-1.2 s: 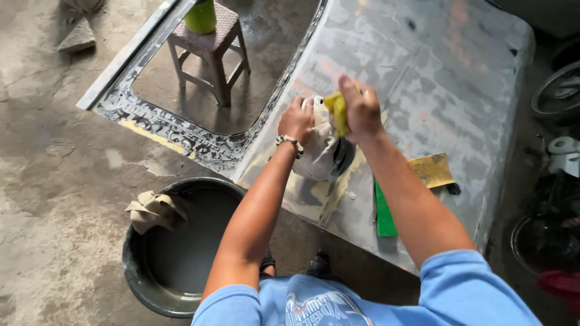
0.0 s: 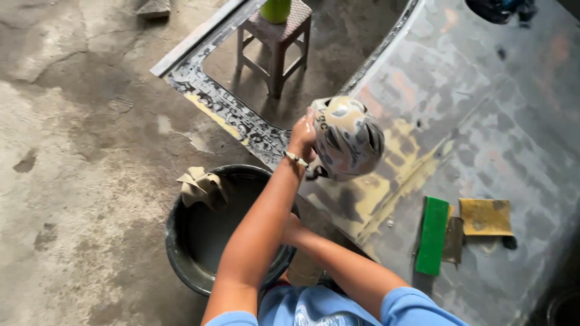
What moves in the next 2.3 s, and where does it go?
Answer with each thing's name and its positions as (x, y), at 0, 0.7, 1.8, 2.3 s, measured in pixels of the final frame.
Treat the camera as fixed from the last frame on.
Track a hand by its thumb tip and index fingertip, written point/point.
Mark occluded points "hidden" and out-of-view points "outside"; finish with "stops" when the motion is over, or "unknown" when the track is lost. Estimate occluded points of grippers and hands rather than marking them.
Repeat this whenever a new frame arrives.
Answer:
mottled beige and gray helmet: (345, 138) (281, 142) (374, 153) (378, 142)
yellow sponge cloth: hidden (272, 233) (380, 112) (365, 119)
left hand: (308, 106)/(325, 111) (230, 129)/(253, 125) (366, 129)/(370, 129) (351, 142)/(351, 135)
right hand: (262, 233)/(261, 208) (271, 231)/(263, 225) (387, 102)/(388, 96) (358, 138)/(356, 127)

